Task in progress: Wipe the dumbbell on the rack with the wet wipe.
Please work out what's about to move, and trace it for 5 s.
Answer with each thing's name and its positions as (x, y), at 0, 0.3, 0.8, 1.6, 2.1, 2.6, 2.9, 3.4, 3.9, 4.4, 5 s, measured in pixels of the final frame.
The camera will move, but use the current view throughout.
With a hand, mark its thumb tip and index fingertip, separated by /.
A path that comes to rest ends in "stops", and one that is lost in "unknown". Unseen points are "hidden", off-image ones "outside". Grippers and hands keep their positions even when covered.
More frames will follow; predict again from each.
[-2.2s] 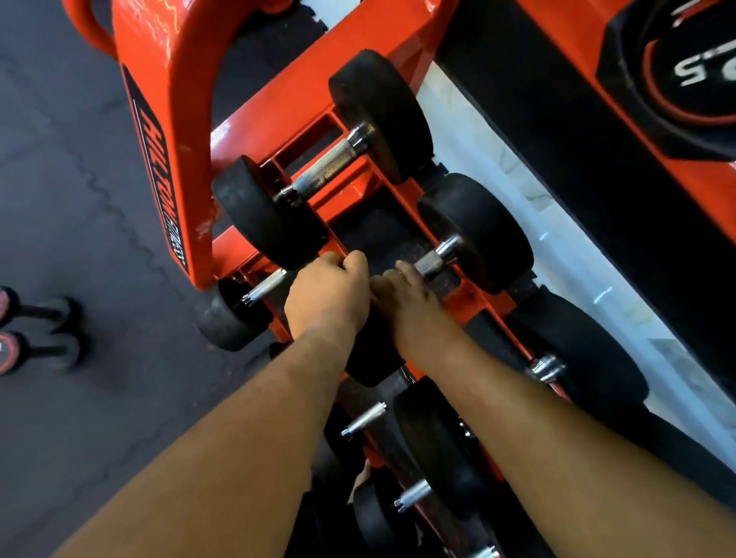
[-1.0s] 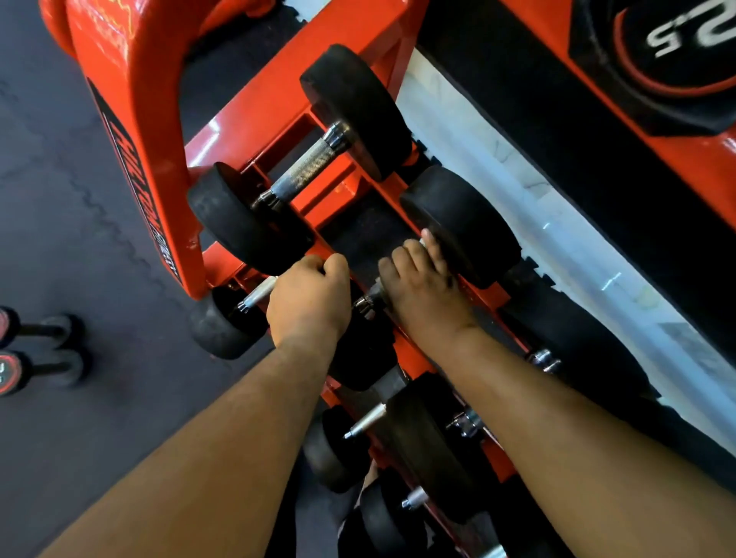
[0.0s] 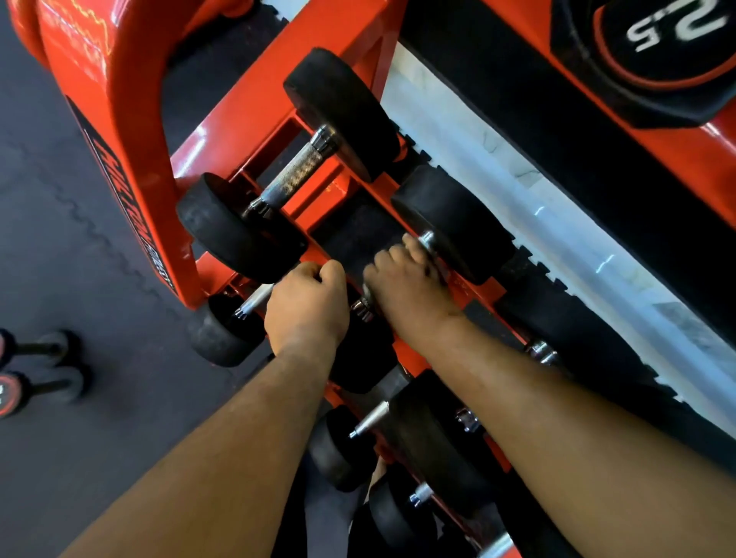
white wet wipe: (390, 266) (371, 282) (393, 270) (385, 302) (401, 293) (404, 291) (388, 281) (367, 288) (384, 291) (364, 282) (391, 274)
right hand: (370, 287)/(379, 284) (385, 322)/(356, 306) (400, 240)/(394, 243) (363, 278)/(358, 282) (356, 286)/(354, 289) (353, 279)/(350, 287) (390, 252)/(373, 267) (363, 274)/(361, 281) (355, 296)/(356, 289) (387, 304)/(348, 271) (411, 300)/(394, 247)

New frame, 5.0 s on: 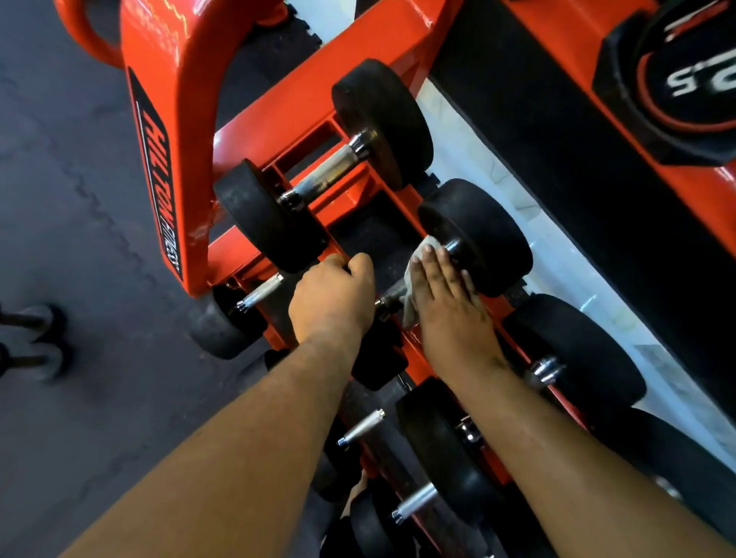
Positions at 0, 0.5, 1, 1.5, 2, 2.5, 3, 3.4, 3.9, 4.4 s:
white wet wipe: (414, 276) (339, 227) (307, 167) (307, 169) (306, 172) (306, 173) (311, 171) (308, 177) (303, 195) (309, 188)
left hand: (351, 257)/(355, 282) (263, 168)/(260, 172) (262, 136)/(266, 161) (262, 135)/(266, 161) (264, 137)/(267, 161) (262, 135)/(267, 165) stops
right hand: (431, 304)/(420, 251) (337, 226)/(334, 219) (320, 217)/(304, 178) (311, 223)/(301, 201) (323, 221)/(303, 189) (330, 225)/(307, 182) (332, 214)/(313, 181) (327, 207)/(315, 185) (326, 201)/(315, 174) (331, 197)/(323, 158)

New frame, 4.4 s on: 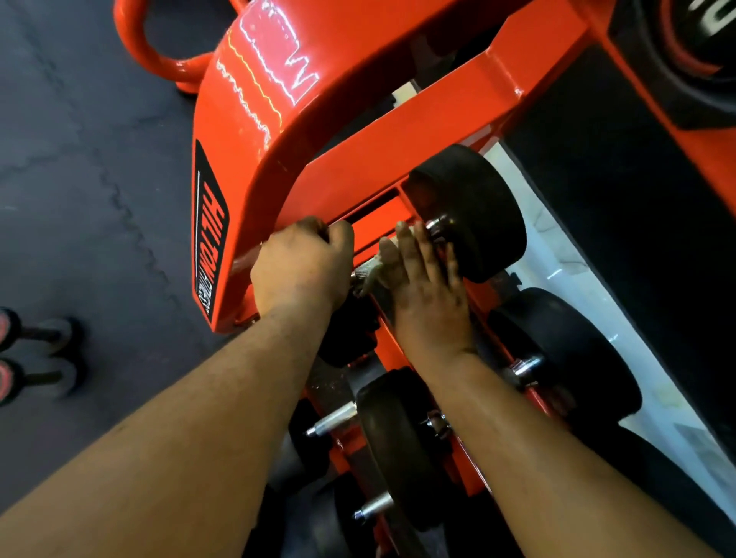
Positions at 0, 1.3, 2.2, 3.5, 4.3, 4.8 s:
white wet wipe: (371, 272) (409, 254) (396, 257) (397, 253) (384, 284) (361, 253)
right hand: (395, 286)/(391, 239) (406, 212)/(400, 230) (392, 217)/(396, 232) (407, 217)/(394, 234) (345, 272)/(331, 298) (373, 272)/(357, 262)

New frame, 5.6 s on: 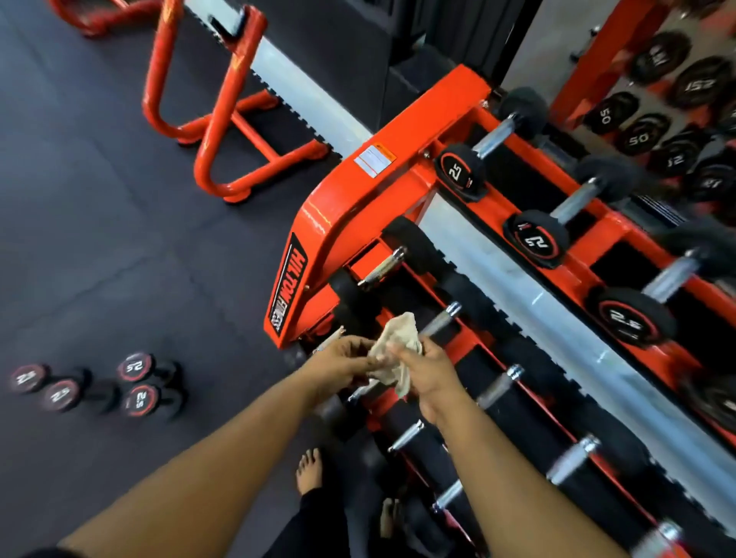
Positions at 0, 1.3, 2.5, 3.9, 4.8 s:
white wet wipe: (394, 351) outside outside (253, 397) (307, 372)
left hand: (383, 363)/(387, 358) outside outside (234, 380)/(243, 369) (301, 371)/(301, 364)
right hand: (389, 347)/(388, 340) (272, 509)/(256, 512) outside (252, 391)/(256, 361) (316, 360)/(315, 351)

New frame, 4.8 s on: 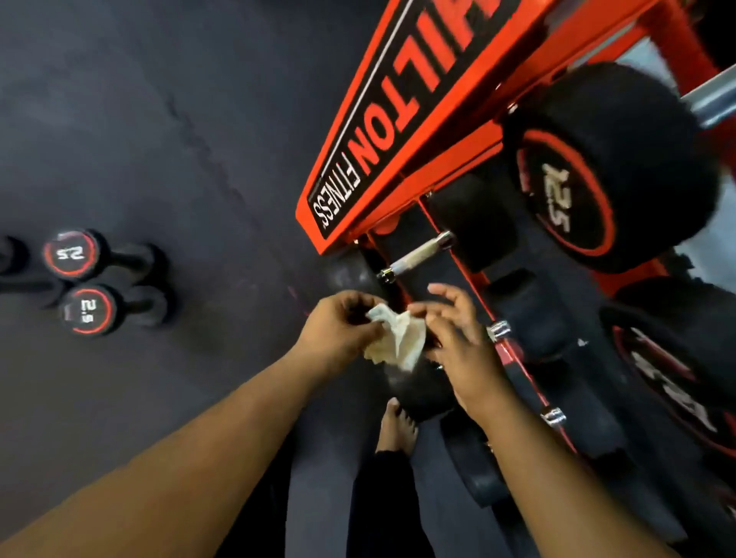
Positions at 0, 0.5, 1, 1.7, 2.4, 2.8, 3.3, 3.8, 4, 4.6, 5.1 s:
white wet wipe: (397, 337) (400, 269) (406, 262) (414, 254) (421, 249) (425, 247) (427, 256) (429, 265) (430, 269) (426, 254) (427, 257)
left hand: (382, 331)/(384, 318) (366, 268)/(359, 256) (360, 249)/(355, 253) stops
right hand: (420, 317)/(418, 293) (416, 274)/(402, 245) (393, 266)/(380, 254) (402, 285)/(389, 261) (401, 267)/(393, 262) (412, 274)/(400, 258) (415, 261)/(408, 255) (428, 264)/(419, 234) (438, 285)/(438, 245) (424, 236)/(425, 238) (423, 240)/(424, 238)

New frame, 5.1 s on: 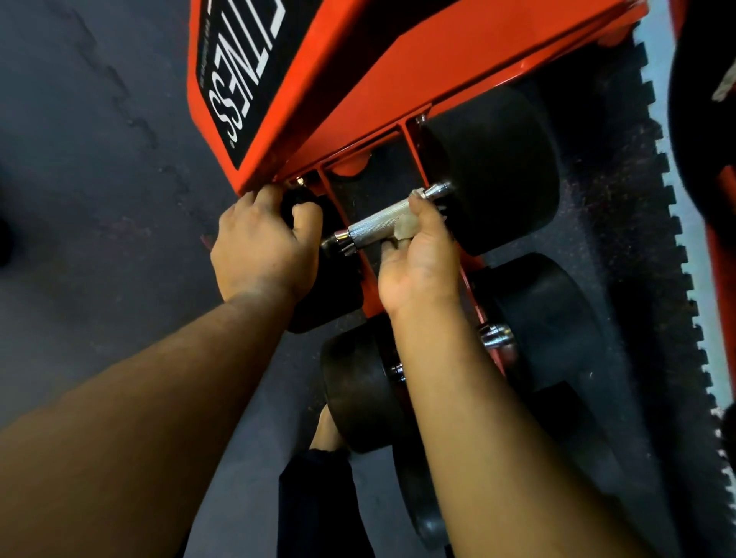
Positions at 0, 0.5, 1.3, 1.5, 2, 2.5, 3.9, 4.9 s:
white wet wipe: (406, 222) (400, 215) (378, 255) (379, 243) (413, 327) hidden hidden hidden
left hand: (294, 200)/(290, 201) (293, 202)/(290, 200) (294, 200)/(292, 196) (293, 200)/(286, 205) (345, 319)/(330, 268) (385, 355)/(361, 327) (386, 354)/(366, 323) (384, 354)/(369, 327)
right hand: (404, 195)/(405, 191) (415, 187)/(389, 186) (370, 247)/(362, 247) (375, 241)/(370, 228) (419, 352)/(408, 310) (418, 375)/(402, 344) (412, 369)/(405, 352) (443, 367)/(425, 339)

